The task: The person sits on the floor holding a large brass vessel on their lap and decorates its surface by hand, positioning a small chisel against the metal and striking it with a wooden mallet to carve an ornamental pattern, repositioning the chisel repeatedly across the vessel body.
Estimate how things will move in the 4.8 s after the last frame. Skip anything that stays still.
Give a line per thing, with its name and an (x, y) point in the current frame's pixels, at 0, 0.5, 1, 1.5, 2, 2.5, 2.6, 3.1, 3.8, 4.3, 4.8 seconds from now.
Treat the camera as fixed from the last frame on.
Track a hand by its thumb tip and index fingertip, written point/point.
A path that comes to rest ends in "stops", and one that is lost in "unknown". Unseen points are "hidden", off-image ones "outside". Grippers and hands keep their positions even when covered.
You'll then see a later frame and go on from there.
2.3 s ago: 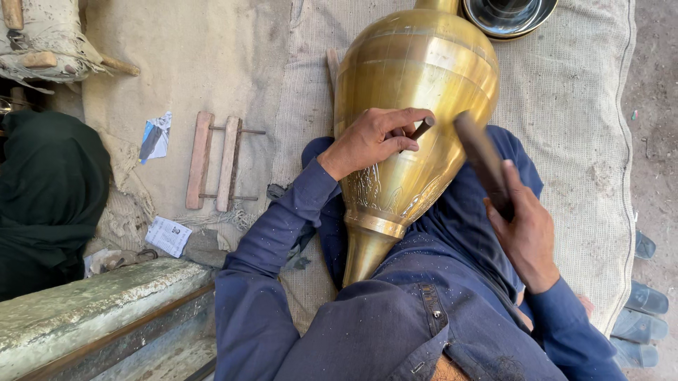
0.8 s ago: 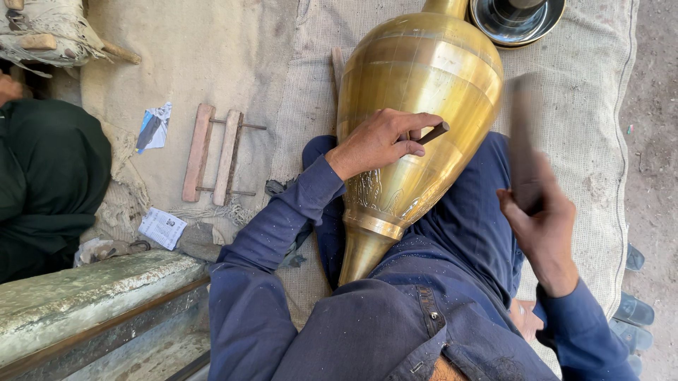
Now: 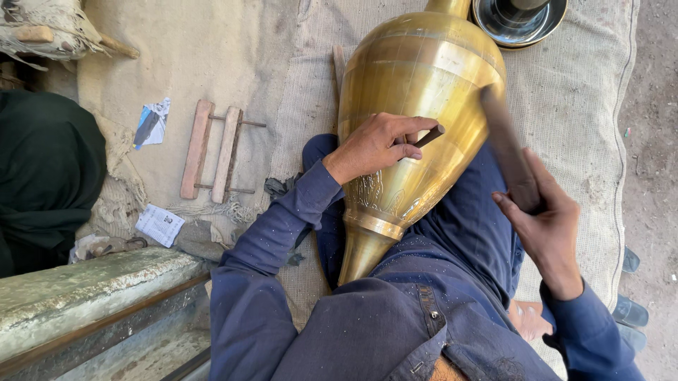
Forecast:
small metal chisel: (426, 139) (425, 141) (422, 141) (420, 144) (417, 145) (415, 146) (414, 147) (412, 147) (409, 149) (405, 152) (399, 156)
dark wooden mallet stick: (515, 162) (537, 156) (518, 168) (500, 174) (499, 169) (508, 165) (520, 160) (495, 171) (494, 168) (495, 181) (503, 181)
left hand: (420, 154)/(440, 120) (421, 158)/(440, 123) (417, 158)/(433, 124) (416, 162)/(432, 127) (413, 163)/(427, 127) (411, 164)/(423, 129) (411, 164)/(421, 128) (409, 165)/(419, 130) (407, 168)/(416, 133) (404, 171)/(412, 135) (400, 170)/(404, 138)
right hand: (498, 200)/(529, 154) (503, 190)/(539, 149) (502, 198)/(530, 150) (503, 204)/(514, 160) (496, 203)/(515, 157) (497, 208)/(525, 158) (499, 198)/(534, 145) (498, 208)/(511, 160) (491, 210)/(506, 158) (494, 210)/(499, 159) (498, 208)/(497, 156)

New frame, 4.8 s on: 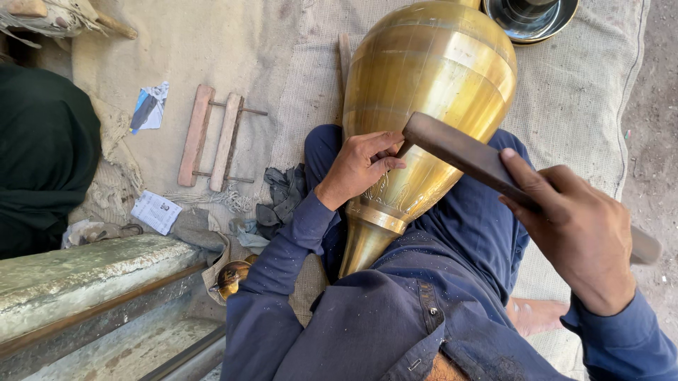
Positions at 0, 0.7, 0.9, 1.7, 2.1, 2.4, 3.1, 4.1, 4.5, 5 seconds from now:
small metal chisel: (403, 149) (391, 145) (385, 127) (400, 121) (404, 122) (405, 123) (408, 131) (411, 140) (413, 137) (412, 146)
dark wooden mallet stick: (509, 178) (508, 175) (507, 159) (521, 115) (505, 101) (521, 134) (519, 144) (518, 148) (509, 149) (508, 161)
left hand: (403, 164)/(408, 132) (398, 157)/(390, 127) (397, 137)/(384, 114) (411, 133)/(398, 100) (414, 136)/(401, 104) (416, 137)/(405, 105) (418, 141)/(408, 109) (421, 150)/(413, 121) (420, 153)/(413, 118) (419, 156)/(412, 123)
right hand: (502, 204)/(504, 152) (501, 203)/(498, 148) (494, 182)/(503, 115) (502, 135)/(489, 76) (498, 129)/(502, 64) (492, 152)/(481, 97) (491, 167)/(482, 110) (491, 166)/(485, 114) (483, 174)/(482, 120) (487, 183)/(482, 129)

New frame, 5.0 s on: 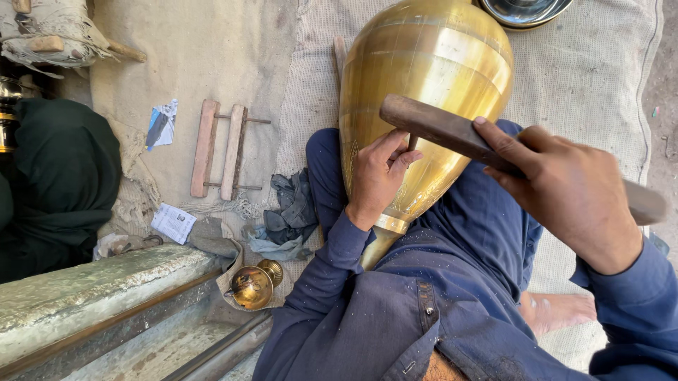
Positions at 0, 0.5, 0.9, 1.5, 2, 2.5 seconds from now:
small metal chisel: (412, 144) (412, 148) (414, 144) (414, 148) (417, 155) (421, 157)
dark wooden mallet stick: (509, 153) (513, 157) (504, 153) (511, 156) (510, 154) (540, 156)
left hand: (420, 154)/(411, 121) (421, 159)/(414, 128) (421, 159)/(413, 126) (422, 162)/(414, 131) (423, 171)/(417, 137) (425, 173)/(425, 141)
right hand: (489, 176)/(478, 123) (493, 179)/(483, 128) (490, 184)/(488, 126) (498, 182)/(500, 127) (507, 189)/(523, 126) (516, 193)/(555, 134)

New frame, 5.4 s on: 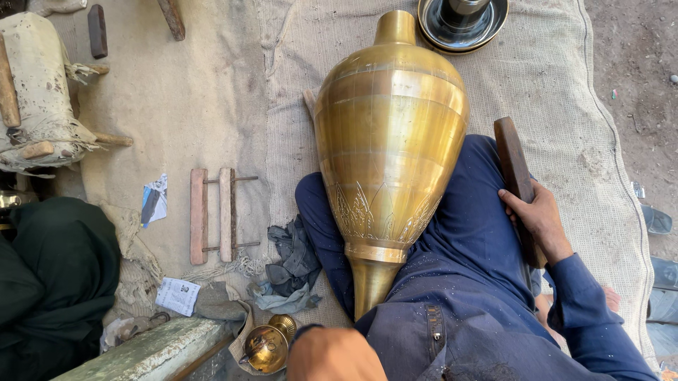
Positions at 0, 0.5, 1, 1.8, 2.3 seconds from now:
small metal chisel: hidden hidden (360, 171) (371, 168) (375, 164)
dark wooden mallet stick: (519, 188) (516, 183) (514, 185) (475, 182) (497, 145)
right hand: (494, 187)/(503, 183) (493, 187)/(504, 181) (484, 201)/(494, 177) (482, 206)/(488, 158) (477, 159)/(451, 112)

